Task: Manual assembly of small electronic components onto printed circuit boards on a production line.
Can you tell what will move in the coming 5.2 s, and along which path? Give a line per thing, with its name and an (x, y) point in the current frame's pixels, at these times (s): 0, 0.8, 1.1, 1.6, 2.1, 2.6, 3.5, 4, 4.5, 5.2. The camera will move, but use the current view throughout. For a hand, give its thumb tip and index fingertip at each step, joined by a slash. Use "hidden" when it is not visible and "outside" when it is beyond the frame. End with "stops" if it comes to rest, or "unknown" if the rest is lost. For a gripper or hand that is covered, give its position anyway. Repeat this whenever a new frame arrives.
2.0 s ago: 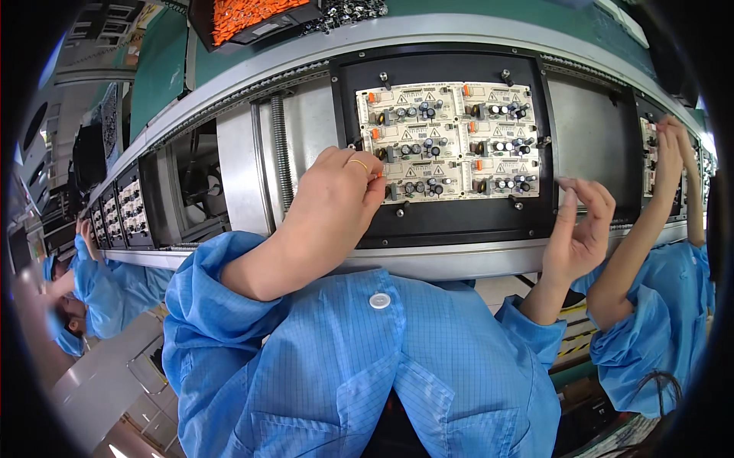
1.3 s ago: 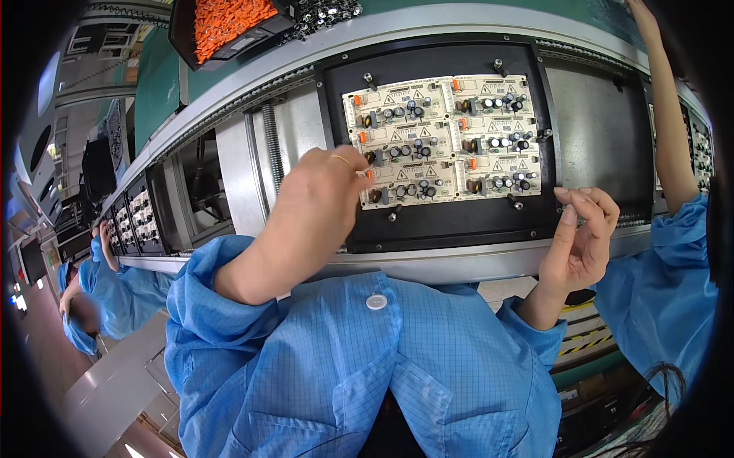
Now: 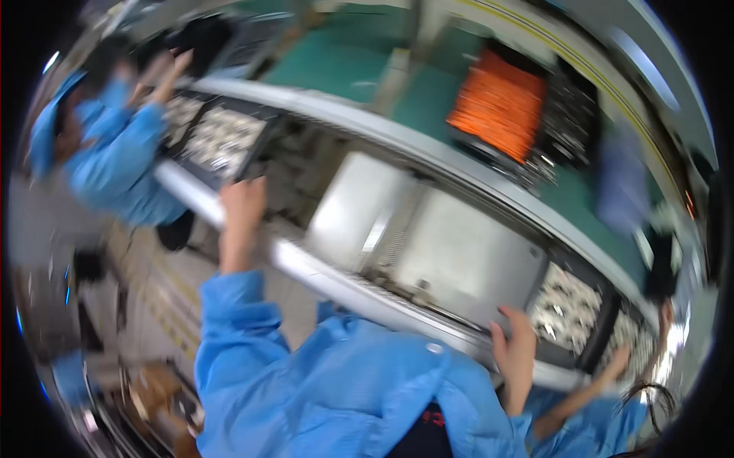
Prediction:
black pallet with circuit board panel: (221, 140) (357, 202) (410, 230) (428, 238) stops
left hand: (262, 177)/(251, 194) (392, 287)/(361, 288) (429, 333)/(421, 322) (500, 95)/(509, 85) (497, 87)/(491, 87) (509, 93)/(506, 89) (492, 80)/(489, 79) (498, 138)/(503, 129) (444, 208)/(444, 202) (440, 212)/(439, 210)
right hand: (496, 326)/(503, 311) (551, 167)/(547, 148) (565, 192)/(560, 172) (557, 195)/(561, 187) (561, 193)/(565, 192) (571, 190)/(565, 192) (491, 233)/(491, 215) (566, 200)/(570, 186) (566, 198)/(568, 191) (551, 246)/(553, 236)

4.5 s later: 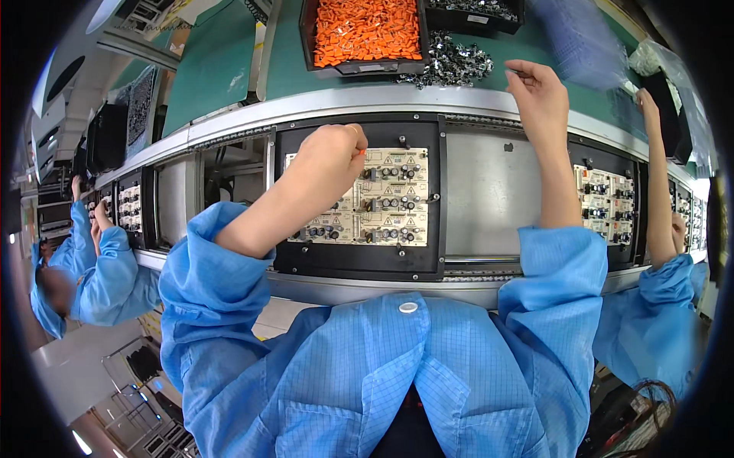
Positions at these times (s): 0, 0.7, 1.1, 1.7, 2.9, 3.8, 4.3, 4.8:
small orange capacitor: hidden hidden hidden hidden (358, 169) (365, 180) (369, 186) (369, 186)
left hand: (359, 156)/(358, 149) (360, 161)/(358, 160) (368, 89)/(360, 80) (351, 31)/(347, 32) (357, 175)/(356, 164) (365, 195)/(365, 187) (341, 17)/(327, 10) (325, 7)/(329, 9)
right hand: (511, 74)/(510, 65) (509, 140)/(506, 127) (466, 184)/(457, 168) (436, 183)/(426, 162) (466, 55)/(459, 43) (487, 137)/(483, 122) (451, 228)/(444, 219) (437, 221)/(429, 207)

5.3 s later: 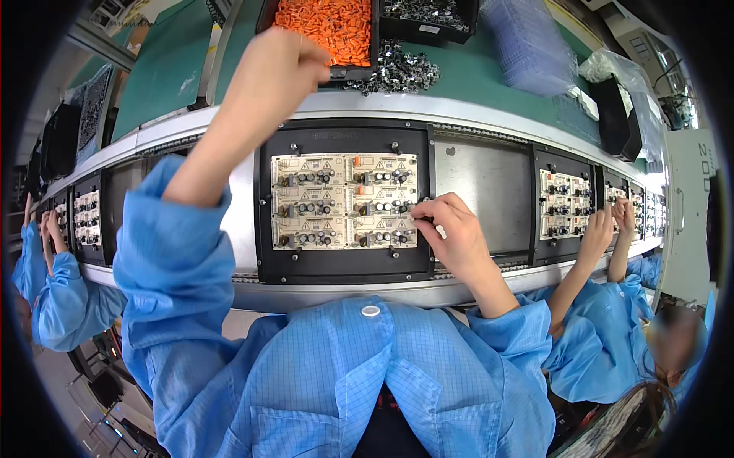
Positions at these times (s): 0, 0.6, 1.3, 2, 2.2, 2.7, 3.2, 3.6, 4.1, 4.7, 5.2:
left hand: (322, 69)/(324, 63) (349, 230)/(350, 218) (357, 228)/(357, 216) (354, 227)/(353, 218) (355, 230)/(355, 220) (353, 230)/(353, 220) (355, 230)/(355, 222) (354, 232)/(355, 223) (310, 77)/(302, 64) (269, 24)/(272, 25) (266, 84)/(269, 81)
right hand: (419, 224)/(419, 212) (426, 221)/(421, 208) (430, 80)/(423, 68) (433, 70)/(430, 58) (429, 87)/(426, 77) (423, 92)/(421, 86) (443, 76)/(438, 75) (458, 104)/(452, 95) (435, 168)/(428, 154) (357, 158)/(339, 142) (398, 99)/(385, 85)

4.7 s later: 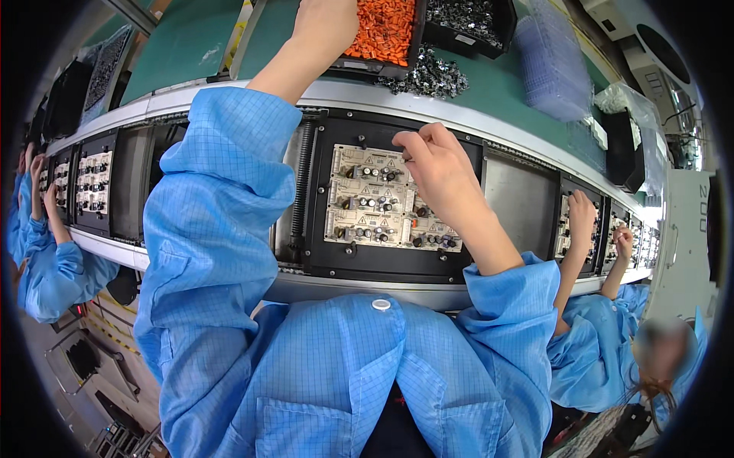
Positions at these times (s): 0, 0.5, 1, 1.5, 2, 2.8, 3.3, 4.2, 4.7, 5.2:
small orange capacitor: hidden hidden hidden hidden hidden hidden hidden (347, 184) (377, 185) (364, 184)
left hand: (341, 6)/(342, 8) (341, 67)/(341, 65) (324, 162)/(327, 153) (339, 157)/(341, 148) (342, 156)/(342, 147) (355, 28)/(353, 21) (353, 26)/(353, 18) (336, 195)/(340, 185) (360, 189)/(370, 177) (357, 188)/(364, 178)
right hand: (414, 160)/(403, 142) (458, 111)/(450, 95) (462, 74)/(457, 62) (496, 86)/(491, 78) (496, 152)/(488, 141) (415, 190)/(407, 177) (414, 192)/(406, 177) (437, 75)/(432, 60) (466, 67)/(461, 58) (507, 164)/(506, 153)

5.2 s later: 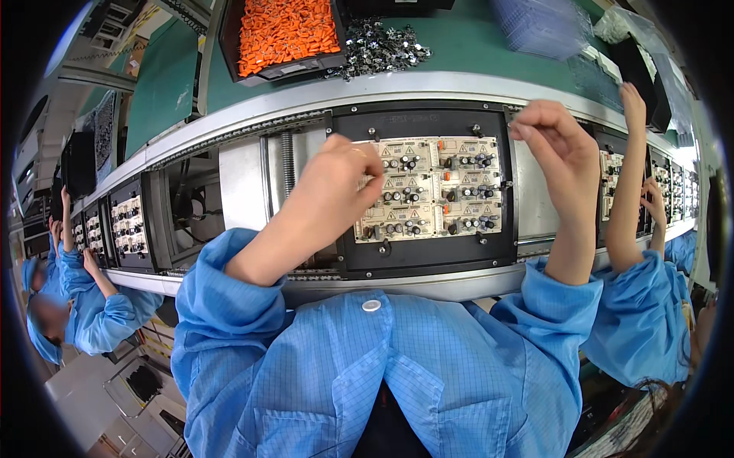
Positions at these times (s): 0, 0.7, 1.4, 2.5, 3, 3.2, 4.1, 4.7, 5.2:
small orange capacitor: (381, 179) (365, 180) stops
small orange capacitor: hidden hidden hidden hidden (353, 207) (361, 215) hidden hidden (375, 212)
left hand: (375, 185)/(379, 173) (358, 189)/(355, 178) (356, 179)/(352, 172) (299, 98)/(307, 80) (344, 219)/(347, 201) (353, 223)/(353, 211) (366, 220)/(366, 211) (363, 215)/(364, 207) (317, 210)/(340, 199)
right hand: (526, 129)/(523, 116) (534, 147)/(532, 137) (528, 153)/(527, 144) (457, 155)/(449, 138) (403, 45)/(394, 33) (399, 43)/(392, 29) (511, 193)/(507, 176) (489, 224)/(488, 210) (360, 282)/(345, 282)

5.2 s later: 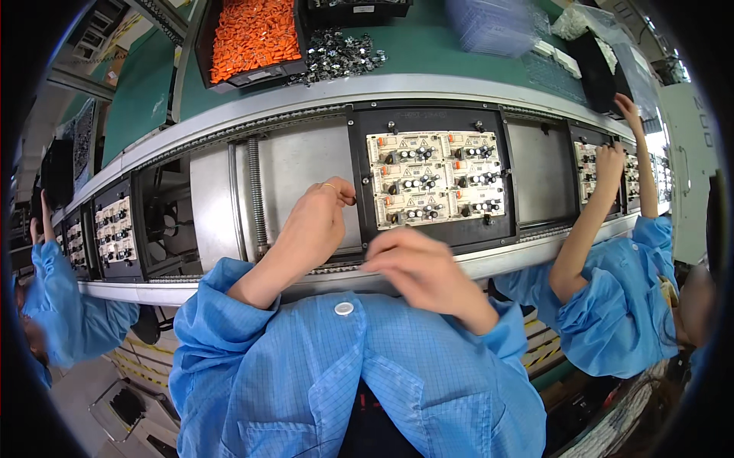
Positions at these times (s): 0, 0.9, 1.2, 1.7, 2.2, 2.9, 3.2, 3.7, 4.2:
black pallet with circuit board panel: (115, 230) (114, 229) (122, 222) (177, 207) (222, 195) stops
left hand: (328, 204)/(349, 192) (164, 241)/(157, 241) (171, 242)/(168, 241) (233, 252)/(236, 252) (223, 24)/(226, 19) (226, 14)/(223, 8) (221, 22)/(227, 11) (220, 24)/(224, 17) (219, 19)/(223, 15)
right hand: (385, 267)/(372, 268) (243, 429)/(219, 437) (237, 440)/outside (264, 341)/(255, 333) (304, 174)/(292, 168) (269, 150)/(257, 137) (270, 149)/(256, 139) (272, 155)/(259, 144) (346, 52)/(342, 44)

